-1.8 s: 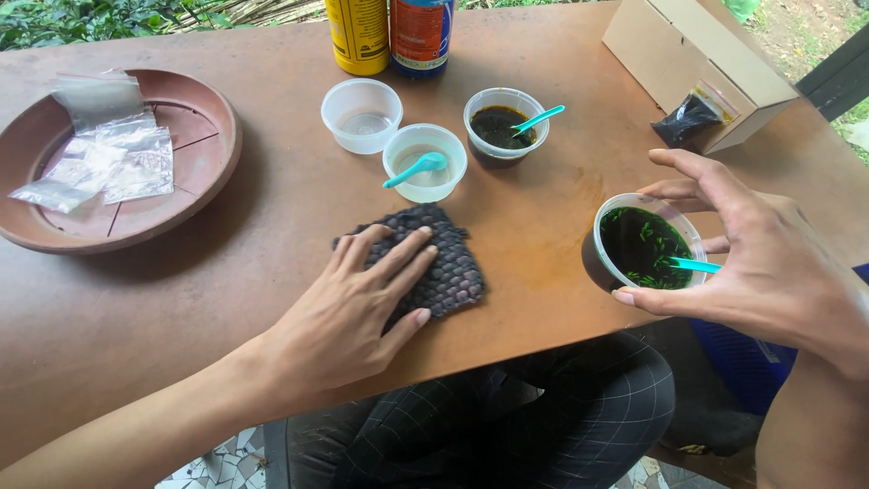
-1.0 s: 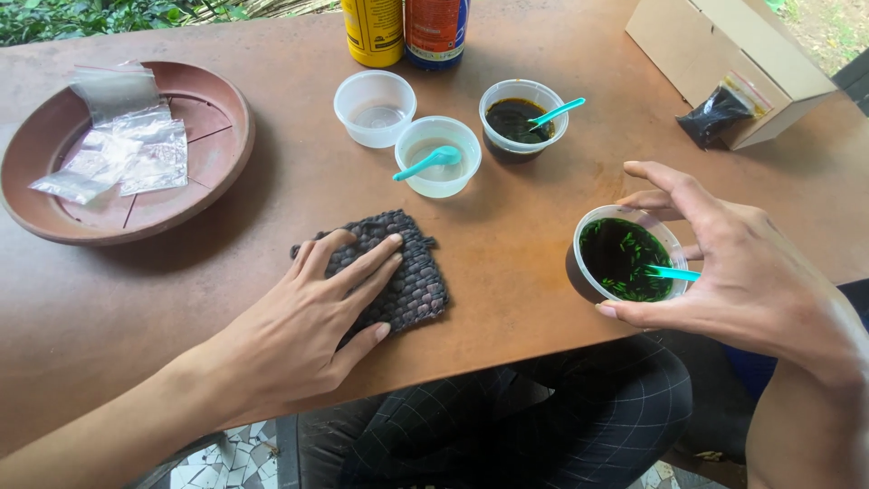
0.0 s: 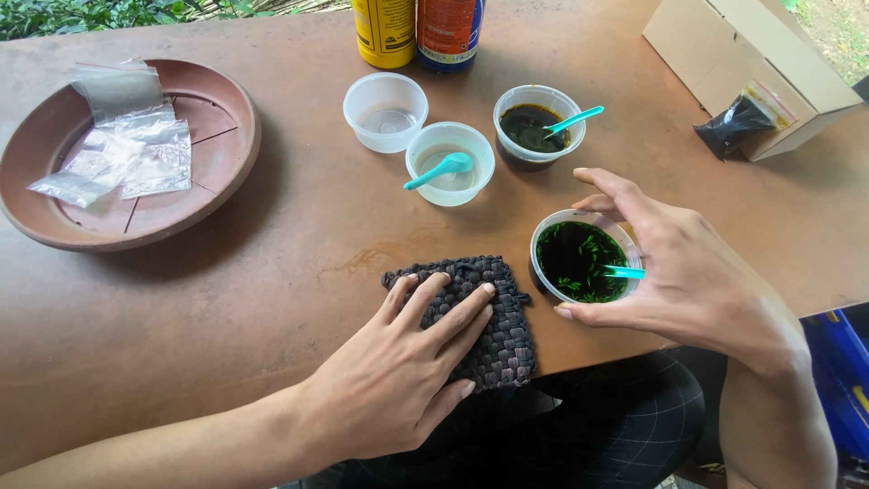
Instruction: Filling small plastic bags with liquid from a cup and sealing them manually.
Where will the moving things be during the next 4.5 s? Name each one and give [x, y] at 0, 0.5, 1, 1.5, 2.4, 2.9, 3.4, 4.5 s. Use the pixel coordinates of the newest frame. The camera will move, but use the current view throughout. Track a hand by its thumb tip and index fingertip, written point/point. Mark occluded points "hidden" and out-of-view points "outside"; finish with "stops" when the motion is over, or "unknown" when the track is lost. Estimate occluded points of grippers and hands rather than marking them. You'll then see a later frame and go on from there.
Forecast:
dark woven square mat: [462, 323] [452, 299] [437, 296] [433, 329] stops
plastic cup of dark green liquid: [582, 261] [564, 253] [552, 254] stops
teal plastic spoon: [619, 272] [601, 262] [590, 264] [596, 269] stops
small clear zip bag: hidden hidden hidden hidden hidden [155, 138] [157, 141] [123, 163]
left hand: [474, 390]/[487, 309] [466, 361]/[475, 284] [457, 354]/[470, 280] [213, 148]/[215, 116] [150, 151]/[181, 103] [130, 143]/[127, 78] [143, 136]/[144, 104] [98, 101]/[36, 32]
right hand: [561, 318]/[575, 176] [543, 309]/[554, 172] [534, 312]/[543, 168] [574, 263]/[625, 133] [691, 142]/[715, 135] [707, 142]/[730, 135] [713, 142]/[730, 134] [852, 173]/[836, 154]

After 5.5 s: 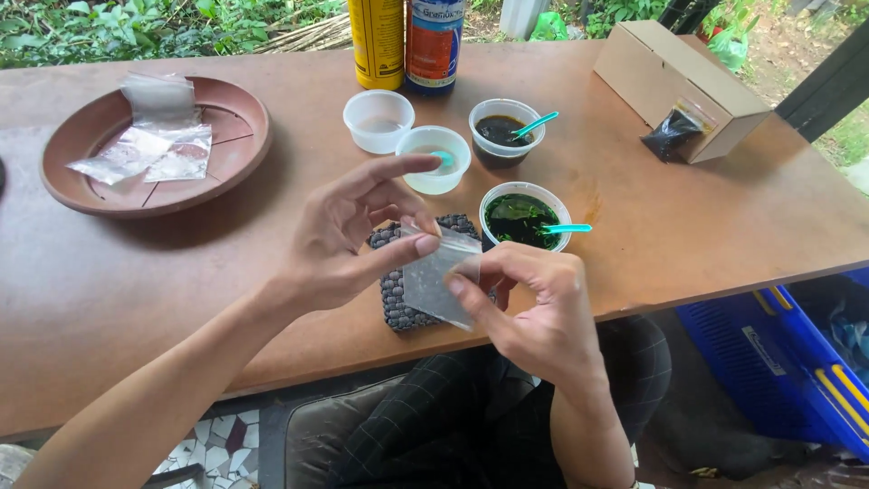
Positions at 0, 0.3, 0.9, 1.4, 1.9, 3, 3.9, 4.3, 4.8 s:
small clear zip bag: [441, 276] [455, 241] [442, 231] [446, 230] [435, 230] [415, 216] [421, 218] [426, 225] [435, 232]
left hand: [433, 244]/[436, 161] [442, 234]/[409, 139] [458, 283]/[430, 168] [447, 282]/[423, 157] [452, 269]/[420, 167] [392, 186]/[395, 189] [394, 198]/[395, 199] [400, 198]/[401, 197] [413, 219]/[424, 212]
right hand: [450, 282]/[450, 281] [456, 256]/[458, 261] [441, 264]/[449, 257] [446, 267]/[463, 256] [435, 265]/[446, 261] [440, 255]/[446, 259] [420, 272]/[451, 254] [451, 260]/[464, 257] [441, 275]/[453, 272]

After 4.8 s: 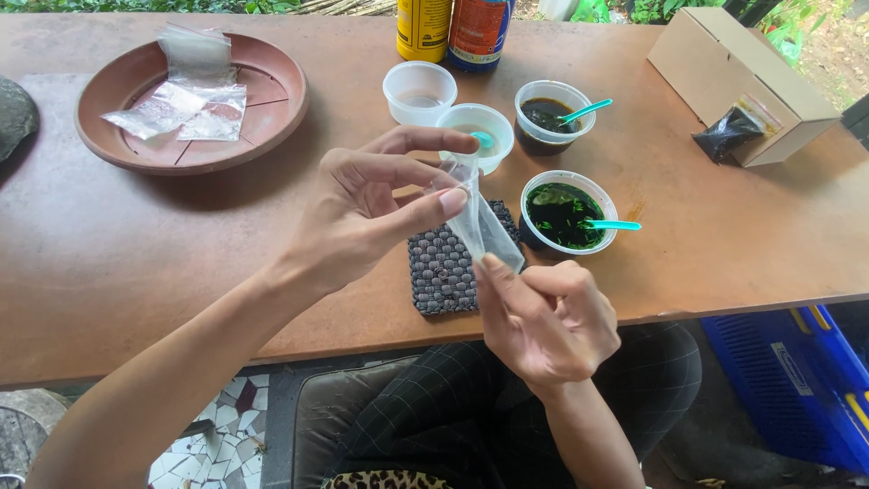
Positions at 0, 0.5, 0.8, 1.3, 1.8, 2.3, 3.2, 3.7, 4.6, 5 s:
small clear zip bag: [477, 217] [470, 227] [472, 235] [473, 230] [471, 228] [491, 266] [516, 235] [508, 233] [524, 227] [522, 227]
left hand: [460, 201]/[470, 195] [444, 204]/[457, 194] [443, 212]/[457, 201] [440, 239]/[445, 226] [495, 266]/[478, 174] [498, 281]/[517, 229] [475, 207]/[445, 100] [466, 188]/[441, 104] [474, 241]/[470, 159] [474, 230]/[461, 129]
right hand: [478, 263]/[493, 261] [490, 257]/[519, 260] [485, 258]/[514, 257] [503, 235]/[517, 239] [539, 229]/[542, 214] [508, 243]/[520, 231] [554, 222]/[557, 217] [550, 224]/[555, 218] [572, 215]/[577, 212] [565, 218]/[570, 215]

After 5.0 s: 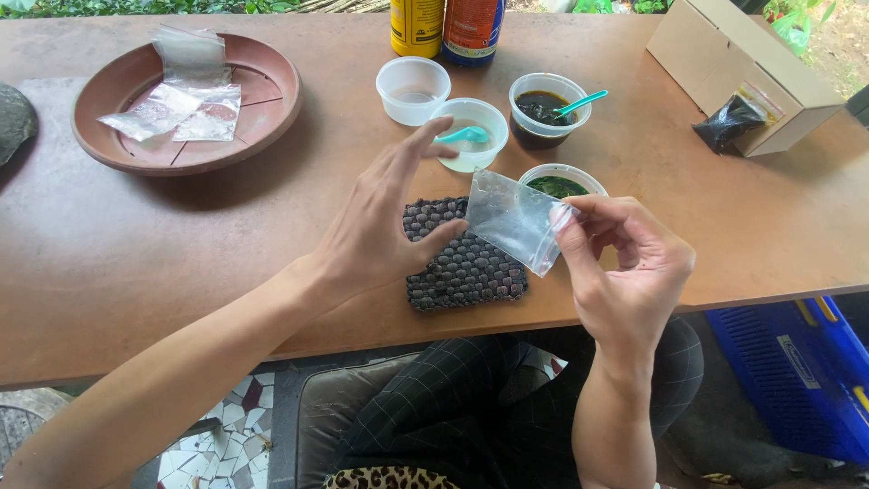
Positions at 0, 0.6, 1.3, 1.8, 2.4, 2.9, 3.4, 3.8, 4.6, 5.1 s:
teal plastic spoon: [606, 216] [606, 216] [606, 216] [606, 216] [610, 210] [593, 195] [543, 153] [555, 168] [570, 179] [571, 175]
small clear zip bag: [516, 221] [493, 245] [485, 244] [476, 221] [474, 202] [469, 197] [479, 212] [492, 229] stops
left hand: [467, 226]/[452, 124] [505, 283]/[516, 202] [497, 274]/[509, 194] [497, 237]/[489, 187] [497, 234]/[486, 203] [492, 228]/[495, 189] [500, 242]/[505, 199] [512, 265]/[517, 208] [516, 270]/[514, 207] [515, 271]/[507, 188]
right hand: [558, 212]/[564, 208] [515, 220]/[519, 220] [519, 225]/[522, 213] [649, 179]/[653, 182] [598, 193]/[616, 195] [596, 179]/[615, 188] [547, 151]/[568, 147] [585, 151]/[592, 166] [588, 158]/[589, 193] [594, 153]/[595, 178]

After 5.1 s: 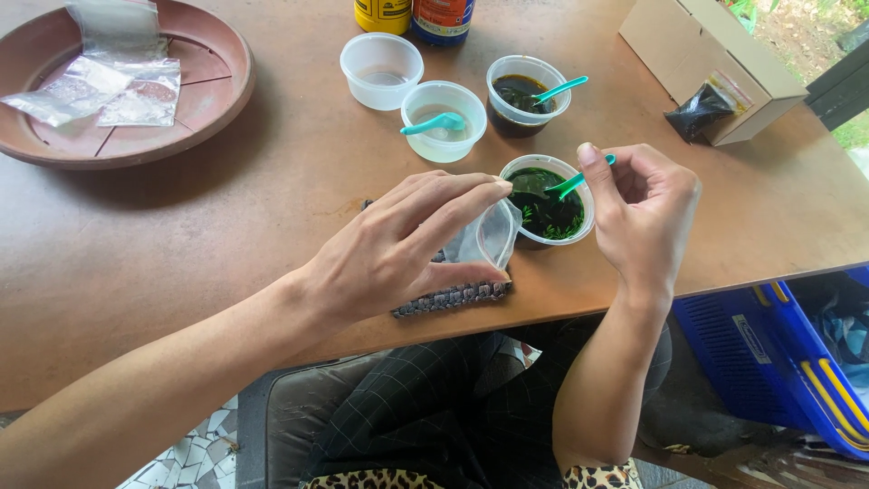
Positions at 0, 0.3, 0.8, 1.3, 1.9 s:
teal plastic spoon: [577, 178] [582, 172] [626, 166] [597, 172] [589, 173]
right hand: [582, 146]/[582, 172] [595, 150]/[599, 166] [679, 131]/[666, 155] [647, 132]/[633, 167] [637, 131]/[624, 167]

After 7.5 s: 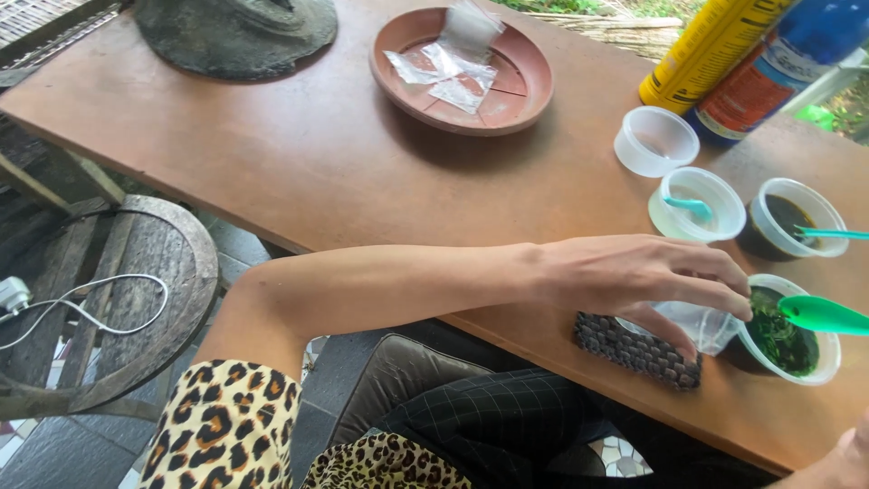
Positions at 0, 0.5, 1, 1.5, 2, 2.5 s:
teal plastic spoon: hidden [858, 326] outside outside outside [861, 327]
small clear zip bag: [695, 323] [690, 323] [702, 317] [704, 320] [719, 315] [719, 312]
left hand: [697, 355]/[751, 318] [688, 361]/[749, 338] [703, 355]/[769, 301] [708, 358]/[772, 311] [731, 351]/[794, 303] [730, 348]/[791, 294]

